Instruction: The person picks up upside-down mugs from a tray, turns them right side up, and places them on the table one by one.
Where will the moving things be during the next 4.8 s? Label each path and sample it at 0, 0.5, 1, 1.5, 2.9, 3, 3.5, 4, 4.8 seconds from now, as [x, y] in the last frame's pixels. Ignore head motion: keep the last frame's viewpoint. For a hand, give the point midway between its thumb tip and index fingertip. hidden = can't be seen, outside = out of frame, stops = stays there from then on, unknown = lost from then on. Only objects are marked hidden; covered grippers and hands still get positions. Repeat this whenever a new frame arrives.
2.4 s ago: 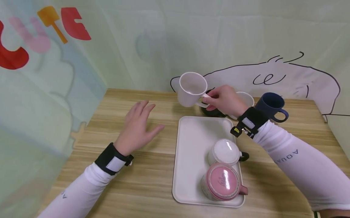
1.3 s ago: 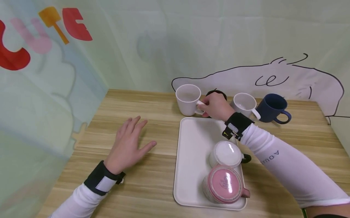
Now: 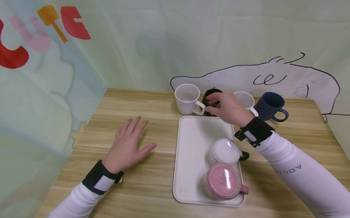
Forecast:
white mug with black rim and handle: [224, 153] [224, 153] [224, 153] [224, 153] [221, 150] [221, 148] [220, 124] [210, 103] [206, 99]
right hand: [200, 105] [218, 113] [232, 130] [235, 144] [228, 152] [228, 150] [229, 132] [215, 118] [203, 118]

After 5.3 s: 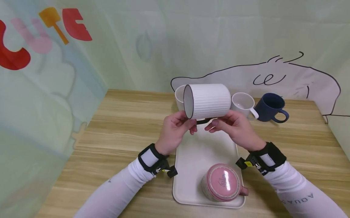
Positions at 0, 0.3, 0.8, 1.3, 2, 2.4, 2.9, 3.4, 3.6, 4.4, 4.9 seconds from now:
white mug with black rim and handle: [207, 101] [193, 98] [164, 91] [156, 92] [155, 96] [159, 99] [162, 102] stops
left hand: [189, 122] [176, 117] [148, 109] [141, 107] [141, 105] [145, 107] [147, 107] [148, 107] [148, 107] [139, 106] [148, 115]
right hand: [204, 119] [212, 119] [229, 123] [240, 129] [240, 136] [239, 138] [237, 141] [237, 143] [237, 144] [237, 149] [237, 175]

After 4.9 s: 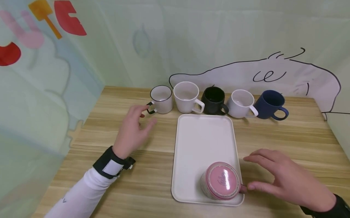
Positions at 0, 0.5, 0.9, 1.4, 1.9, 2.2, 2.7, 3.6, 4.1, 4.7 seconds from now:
pink patterned mug: [221, 181] [221, 181] [221, 181] [220, 181] [221, 181] [220, 177] [220, 152] [222, 105] [222, 101] [219, 103]
left hand: [147, 114] [158, 133] [162, 144] [167, 159] [169, 163] [169, 162] [172, 154] [194, 131] [200, 123] [196, 123]
right hand: [236, 173] [230, 188] [229, 190] [227, 189] [227, 189] [227, 184] [228, 162] [220, 121] [214, 119] [208, 122]

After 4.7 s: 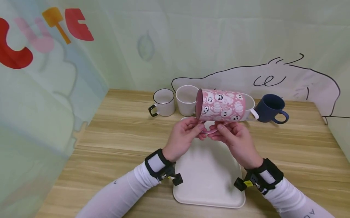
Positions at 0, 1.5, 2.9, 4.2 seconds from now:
pink patterned mug: [220, 105] [151, 82] [135, 98] [139, 98]
left hand: [197, 124] [134, 102] [117, 100] [123, 101]
right hand: [209, 124] [235, 127] [245, 139] [241, 139]

